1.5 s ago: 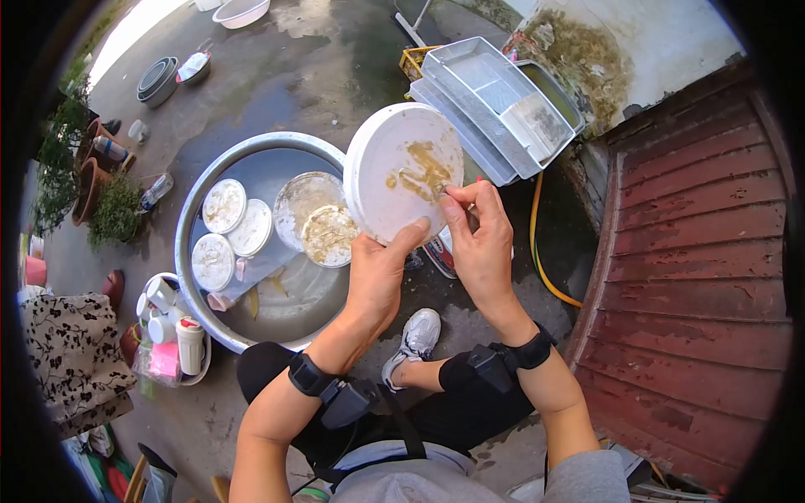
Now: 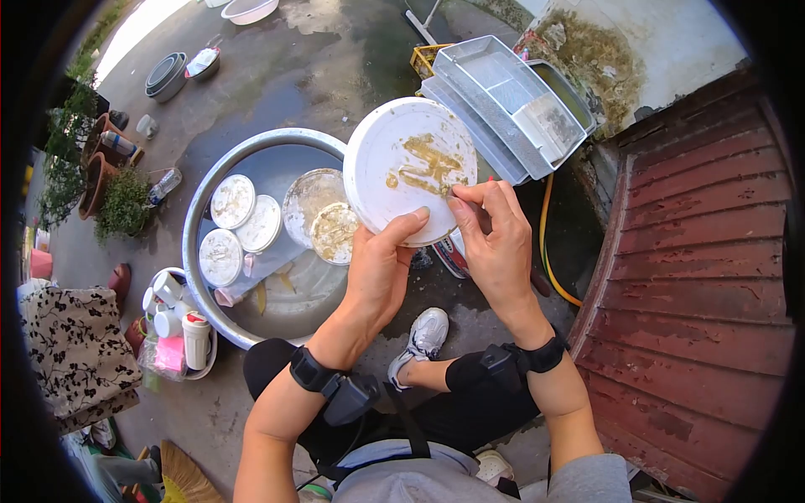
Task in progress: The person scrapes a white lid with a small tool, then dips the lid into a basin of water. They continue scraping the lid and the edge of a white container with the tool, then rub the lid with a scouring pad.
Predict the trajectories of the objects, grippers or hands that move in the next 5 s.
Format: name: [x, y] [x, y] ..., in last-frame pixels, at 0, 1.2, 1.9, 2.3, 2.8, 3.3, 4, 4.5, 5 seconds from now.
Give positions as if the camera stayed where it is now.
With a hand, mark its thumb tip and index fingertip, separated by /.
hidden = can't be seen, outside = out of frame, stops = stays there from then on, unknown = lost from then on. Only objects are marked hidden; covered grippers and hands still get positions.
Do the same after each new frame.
white round lid with yellow residue streaks: [410, 169] [411, 173] [409, 171] [419, 177] [419, 177] [413, 171] [426, 179] [432, 187] [435, 188]
left hand: [423, 212]/[415, 182] [429, 212]/[424, 187] [428, 210]/[422, 188] [435, 219]/[429, 196] [433, 218]/[428, 195] [424, 207]/[420, 185] [434, 214]/[434, 196] [441, 219]/[439, 200] [445, 223]/[442, 204]

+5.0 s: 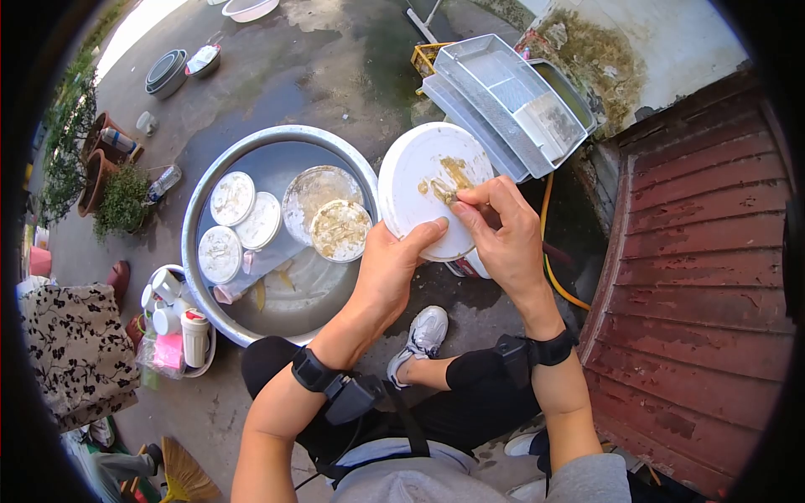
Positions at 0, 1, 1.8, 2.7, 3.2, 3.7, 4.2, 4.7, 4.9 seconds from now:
white round lid with yellow residue streaks: [435, 189] [429, 179] [435, 180] [445, 197] [437, 189] [404, 192] [366, 199] [368, 219] [386, 222]
small scraping knife with dark red handle: [538, 245] [536, 257] [536, 257] [542, 247] [540, 253] [543, 254] [481, 245] [448, 241] [444, 262]
left hand: [445, 224]/[443, 205] [436, 219]/[435, 199] [439, 220]/[438, 195] [448, 233]/[448, 212] [442, 228]/[441, 205] [414, 217]/[408, 196] [374, 219]/[368, 204] [367, 234]/[366, 222] [380, 234]/[382, 225]
right hand: [457, 206]/[466, 196] [452, 210]/[462, 202] [449, 211]/[459, 202] [456, 205]/[468, 196] [450, 210]/[459, 202] [459, 191]/[470, 180] [461, 192]/[468, 194] [422, 214]/[434, 217] [420, 220]/[419, 223]

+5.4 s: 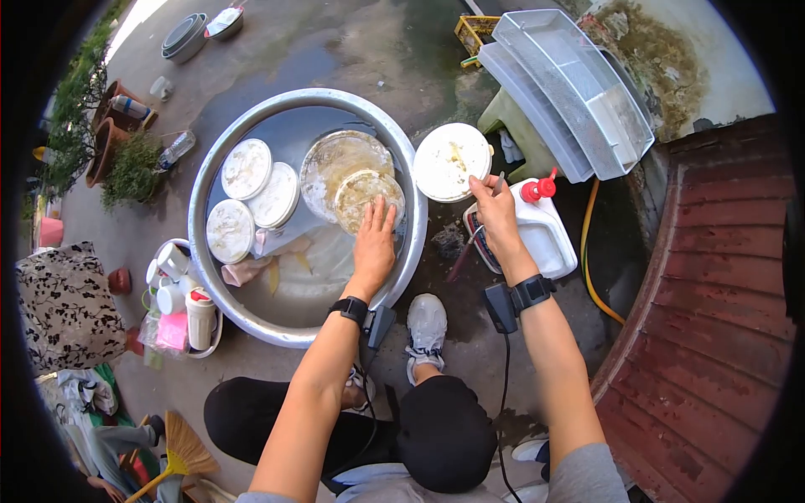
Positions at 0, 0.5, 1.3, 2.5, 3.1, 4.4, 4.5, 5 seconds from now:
white round lid with yellow residue streaks: [453, 162] [464, 160] [452, 172] [458, 161] [464, 166] [444, 159] [453, 162] [466, 195]
small scraping knife with dark red handle: [474, 235] [469, 233] [455, 232] hidden [461, 233] [587, 206] [605, 202] [542, 200]
small round lid covered in brown grime: [367, 202] [359, 209] [329, 214] stops
left hand: [388, 235]/[392, 206] [356, 210]/[354, 214] [364, 216]/[376, 213] [460, 181]/[462, 163] [386, 180]/[399, 177] [429, 151]/[422, 131] [444, 164]/[437, 139] [453, 183]/[451, 161]
right hand: [469, 178]/[474, 179] [473, 177]/[483, 177] [452, 187]/[467, 184] [460, 180]/[473, 179] [465, 178]/[477, 177] [482, 139]/[515, 130] [485, 145]/[514, 138] [476, 186]/[511, 162]

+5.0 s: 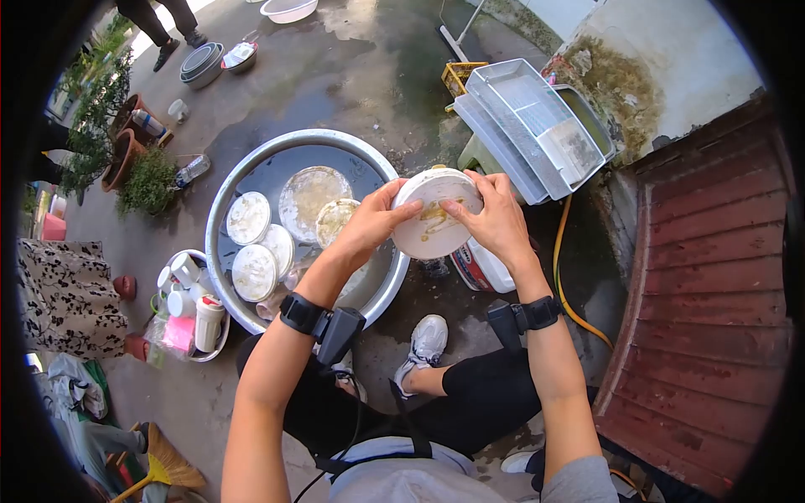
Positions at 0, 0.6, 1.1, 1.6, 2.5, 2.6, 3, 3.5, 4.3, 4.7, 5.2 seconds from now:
white round lid with yellow residue streaks: [435, 213] [435, 207] [432, 194] [428, 191] [421, 229] [421, 233] [420, 240] [428, 249] [431, 244] [430, 240] [430, 235]
small scraping knife with dark red handle: [496, 216] [462, 222] [476, 230] [487, 187] [539, 191] [536, 193] [523, 194] [514, 194] [518, 194] [508, 195] [524, 211]
left hand: [424, 202]/[424, 189] [341, 270]/[349, 270] [417, 184]/[400, 164] [423, 184]/[416, 173] [413, 208]/[414, 187] [415, 212]/[417, 191] [420, 221]/[423, 199] [426, 228]/[430, 206] [426, 226]/[426, 204] unknown
right hand: [442, 205]/[470, 188] [445, 205]/[460, 201] [454, 190]/[458, 187] [459, 183]/[484, 185] [466, 197]/[472, 190] [462, 200]/[468, 195] [450, 206]/[458, 203] [436, 213]/[446, 209] [444, 209]/[451, 206] [430, 216]/[437, 213] [447, 203]/[457, 194]

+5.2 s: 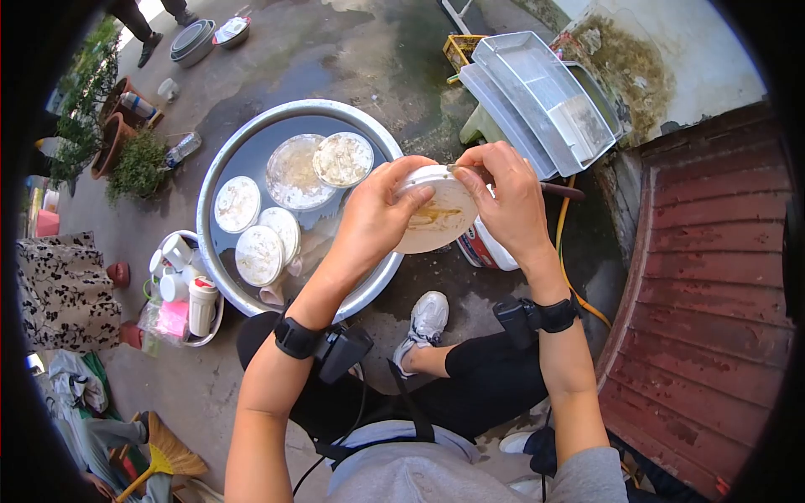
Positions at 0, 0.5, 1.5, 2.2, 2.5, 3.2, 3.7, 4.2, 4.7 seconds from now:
white round lid with yellow residue streaks: [435, 209] [443, 196] [459, 172] [448, 163] [446, 158] [448, 192] [444, 188] [423, 207] [441, 180]
small scraping knife with dark red handle: [538, 186] [478, 186] [487, 227] [478, 224] [470, 240] [467, 237] [476, 243] hidden hidden
left hand: [429, 193]/[429, 170] [370, 179]/[357, 167] [345, 197]/[334, 195] [450, 154]/[447, 141] [469, 172]/[457, 170] [354, 214]/[358, 216] [435, 179]/[440, 147] [412, 199]/[398, 198] [428, 182]/[419, 172]
right hand: [455, 175]/[466, 165] [450, 185]/[469, 187] [469, 176]/[475, 176] [461, 171]/[465, 164] [460, 182]/[469, 171] [455, 196]/[466, 194] [450, 193]/[455, 180] [455, 178]/[459, 170] [469, 152]/[478, 160]

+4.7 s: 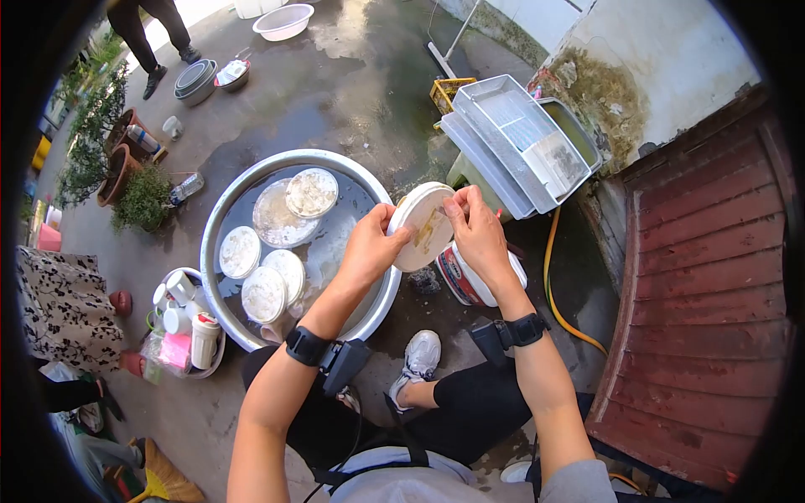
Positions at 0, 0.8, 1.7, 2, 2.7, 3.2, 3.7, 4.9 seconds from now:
white round lid with yellow residue streaks: [423, 226] [416, 229] [420, 235] [412, 243] [410, 245] [409, 246] [413, 248] [410, 224]
small scraping knife with dark red handle: hidden [505, 232] [509, 220] [515, 207] [508, 204] [508, 204] [502, 204] [521, 213]
right hand: [446, 200]/[455, 206] [431, 202]/[441, 198] [435, 204]/[445, 200] [445, 208]/[455, 202] [434, 211]/[443, 206] [439, 214]/[449, 211] [430, 219]/[441, 215] [448, 203]/[456, 195]

